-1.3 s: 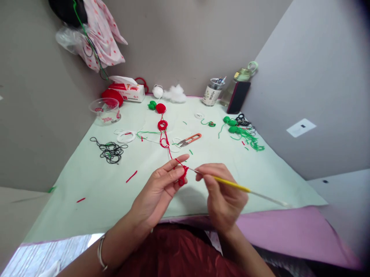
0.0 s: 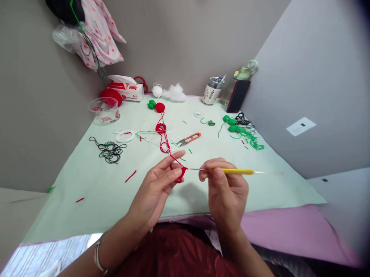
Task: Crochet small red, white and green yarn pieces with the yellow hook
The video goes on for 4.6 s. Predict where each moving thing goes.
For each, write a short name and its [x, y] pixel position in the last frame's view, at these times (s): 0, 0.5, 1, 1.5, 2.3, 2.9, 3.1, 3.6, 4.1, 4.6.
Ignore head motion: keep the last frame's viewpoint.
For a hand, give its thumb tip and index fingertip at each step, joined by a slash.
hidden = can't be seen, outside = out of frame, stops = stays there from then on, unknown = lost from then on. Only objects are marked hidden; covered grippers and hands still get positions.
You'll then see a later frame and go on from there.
yellow crochet hook: [232, 171] [225, 168] [233, 173] [225, 184] [227, 175] [235, 183] [236, 186] [234, 186] [233, 200] [234, 197]
small red crochet piece: [182, 175] [184, 182] [185, 178] [184, 174] [193, 173] [189, 175] [188, 174] [187, 175] stops
loose coil of red yarn: [161, 129] [160, 131] [162, 131] [162, 132] [164, 135] [161, 136] stops
left hand: [186, 168]/[184, 153] [187, 170]/[191, 155] [189, 170]/[190, 157] [189, 167]/[190, 158] [196, 174]/[193, 157] [189, 171]/[186, 153] [189, 171]/[185, 153] [188, 171]/[185, 154] stops
right hand: [209, 168]/[199, 168] [209, 169]/[198, 170] [208, 171]/[197, 171] [202, 174]/[194, 170] [201, 167]/[194, 166] [210, 176]/[200, 175] [209, 178]/[199, 176] [208, 178]/[198, 177] [202, 186]/[193, 181] [203, 185]/[195, 181]

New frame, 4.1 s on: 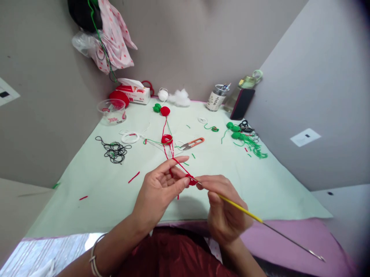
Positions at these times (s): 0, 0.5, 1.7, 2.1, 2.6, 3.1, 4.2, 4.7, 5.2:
yellow crochet hook: [238, 207] [240, 204] [234, 193] [232, 189] [228, 190] [219, 176] [233, 193] [233, 193] [229, 204]
small red crochet piece: [192, 181] [192, 181] [188, 182] [187, 183] [185, 185] [184, 180] [187, 183] [187, 182] [183, 180]
left hand: [194, 177]/[189, 158] [192, 177]/[190, 161] [186, 181]/[193, 165] [183, 181]/[195, 169] [181, 183]/[196, 174] [185, 180]/[190, 165] [180, 180]/[191, 166] [179, 180]/[191, 168] [177, 177]/[192, 168]
right hand: [207, 191]/[199, 185] [208, 190]/[200, 185] [205, 185]/[197, 184] [204, 185]/[196, 186] [200, 186]/[192, 187] [206, 172]/[198, 175] [208, 185]/[199, 186] [208, 185]/[199, 184] [201, 187]/[193, 185]

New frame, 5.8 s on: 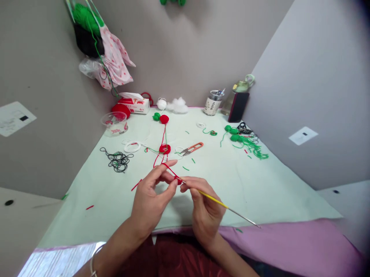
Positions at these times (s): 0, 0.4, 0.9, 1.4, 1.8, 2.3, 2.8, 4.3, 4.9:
yellow crochet hook: [212, 199] [212, 216] [209, 225] [239, 202] [231, 202] [222, 192] [208, 192] [212, 191] [214, 227]
small red crochet piece: [179, 181] [189, 184] [185, 186] [186, 186] [182, 186] [185, 184] [164, 180] [177, 175] [188, 179]
left hand: [176, 179]/[176, 163] [189, 183]/[184, 165] [189, 181]/[186, 164] [190, 183]/[184, 161] [183, 182]/[180, 163] [189, 183]/[178, 154] [162, 177]/[157, 150] [178, 175]/[172, 156] [191, 179]/[176, 153]
right hand: [191, 186]/[183, 186] [189, 189]/[187, 185] [192, 195]/[185, 187] [211, 191]/[203, 188] [207, 194]/[201, 191] [205, 185]/[198, 182] [189, 183]/[180, 180] [191, 183]/[185, 181] [190, 194]/[185, 187]

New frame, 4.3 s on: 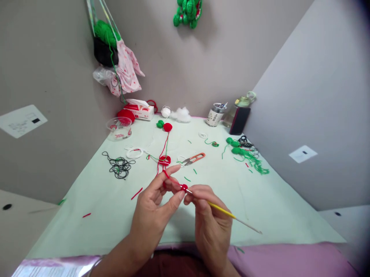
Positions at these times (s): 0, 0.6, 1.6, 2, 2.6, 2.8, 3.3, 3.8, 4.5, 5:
yellow crochet hook: [220, 209] [221, 249] [241, 219] [240, 217] [235, 206] [235, 207] [236, 203] [234, 200] [233, 203] [226, 193]
small red crochet piece: [184, 188] [194, 193] [191, 193] [184, 194] [193, 201] [194, 203] [191, 204] [188, 210] [195, 202] [199, 190]
left hand: [185, 189]/[178, 168] [197, 194]/[182, 165] [196, 189]/[184, 164] [186, 190]/[179, 165] [195, 194]/[193, 174] [198, 197]/[192, 171] [196, 198]/[193, 174] [195, 206]/[199, 182] [197, 201]/[193, 179] [198, 189]/[195, 169]
right hand: [197, 198]/[192, 196] [196, 209]/[194, 203] [215, 203]/[206, 199] [213, 205]/[206, 201] [212, 199]/[203, 199] [214, 201]/[204, 201] [220, 198]/[209, 200] [222, 195]/[213, 201] [210, 197]/[202, 196] [198, 189]/[199, 189]

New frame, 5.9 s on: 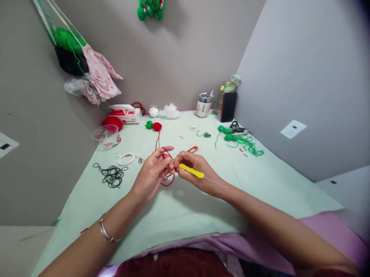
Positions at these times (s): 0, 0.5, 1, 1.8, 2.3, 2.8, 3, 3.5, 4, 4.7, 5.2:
yellow crochet hook: [192, 171] [187, 163] [176, 172] [169, 182] [160, 183] [172, 182] [169, 185] [161, 184] [163, 184] [166, 187] [168, 189]
small red crochet piece: [175, 166] [173, 163] [167, 162] [166, 168] [163, 169] [167, 168] [165, 167] [166, 168] [168, 171] stops
left hand: [177, 156]/[175, 150] [170, 158]/[173, 156] [167, 155]/[167, 155] [167, 159]/[165, 162] [163, 159]/[160, 160] [169, 165]/[168, 165] [171, 167]/[165, 163] [166, 162]/[167, 162] [167, 163]/[169, 159] [171, 167]/[166, 169] [173, 170]/[169, 170]
right hand: [174, 171]/[176, 170] [171, 165]/[176, 165] [170, 163]/[165, 163] [168, 162]/[164, 161] [167, 169]/[169, 170] [168, 164]/[172, 167] [169, 162]/[174, 166] [168, 164]/[173, 168] [170, 164]/[171, 166] [171, 169]/[167, 173] [172, 164]/[169, 167]

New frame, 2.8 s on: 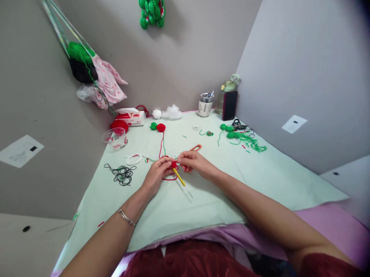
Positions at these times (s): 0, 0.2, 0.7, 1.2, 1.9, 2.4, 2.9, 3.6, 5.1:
yellow crochet hook: [180, 178] [177, 181] [169, 180] [171, 180] [174, 182] [176, 184] stops

